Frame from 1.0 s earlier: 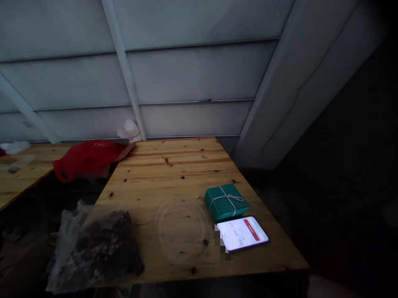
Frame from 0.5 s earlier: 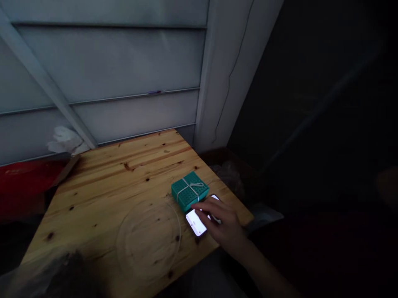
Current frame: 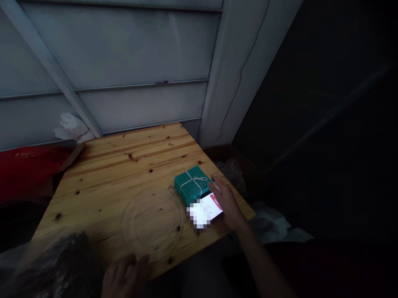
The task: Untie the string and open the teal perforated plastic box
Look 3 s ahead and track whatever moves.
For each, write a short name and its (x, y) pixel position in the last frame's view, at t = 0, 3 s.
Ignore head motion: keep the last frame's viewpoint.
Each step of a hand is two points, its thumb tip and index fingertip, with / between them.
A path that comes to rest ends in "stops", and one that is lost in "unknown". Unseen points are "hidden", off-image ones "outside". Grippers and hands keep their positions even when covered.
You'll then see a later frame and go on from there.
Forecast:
teal perforated plastic box: (192, 185) (186, 178)
white string: (192, 180) (182, 171)
right hand: (208, 183)/(208, 176) (207, 166)/(207, 177)

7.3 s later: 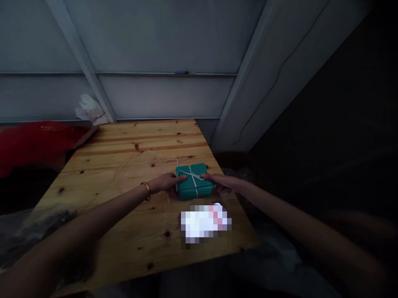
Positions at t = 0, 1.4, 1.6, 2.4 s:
white string: (192, 175) (198, 168) (195, 169) hidden
small white printed wrapper: hidden (220, 184) (225, 201) (242, 229)
left hand: (188, 176)/(184, 186) (194, 164)/(190, 163) (186, 156)/(181, 153) unknown
right hand: (202, 175)/(207, 184) (206, 180)/(205, 170) (202, 201)/(200, 183) (218, 224)/(214, 220)

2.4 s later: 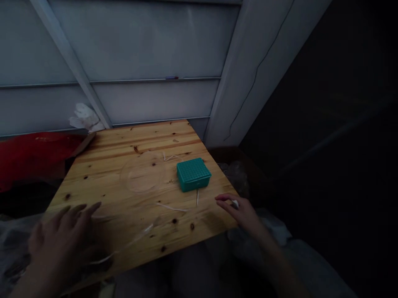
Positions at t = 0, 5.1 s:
small white printed wrapper: (235, 204) (148, 264)
right hand: (216, 202)/(213, 201) (154, 260)/(158, 260)

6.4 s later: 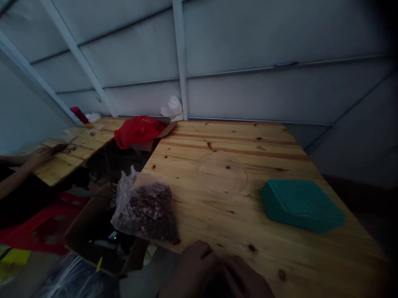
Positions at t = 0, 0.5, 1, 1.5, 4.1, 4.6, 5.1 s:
small white printed wrapper: hidden hidden hidden (232, 258) hidden (212, 220) (218, 233)
left hand: (221, 270)/(221, 263) (229, 277)/(224, 270) (229, 263)/(230, 264) (218, 269)/(228, 265) unknown

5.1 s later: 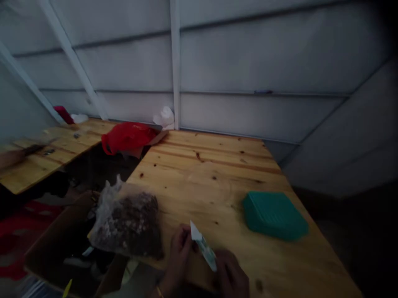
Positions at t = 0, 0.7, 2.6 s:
small white printed wrapper: (203, 246) (202, 240) (218, 270)
left hand: (196, 235)/(195, 241) (197, 235)/(191, 233) (219, 262)/(217, 263)
right hand: (217, 262)/(211, 264) (220, 253)/(217, 258) (222, 259)/(222, 257)

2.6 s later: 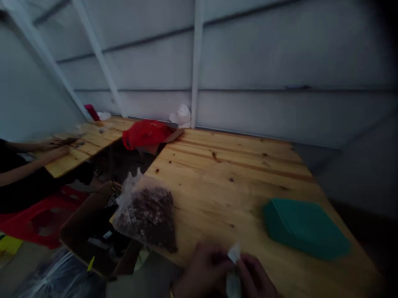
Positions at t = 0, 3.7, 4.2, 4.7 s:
small white printed wrapper: (234, 269) (239, 164) stops
right hand: (239, 259)/(238, 257) (305, 261)/(278, 245) unknown

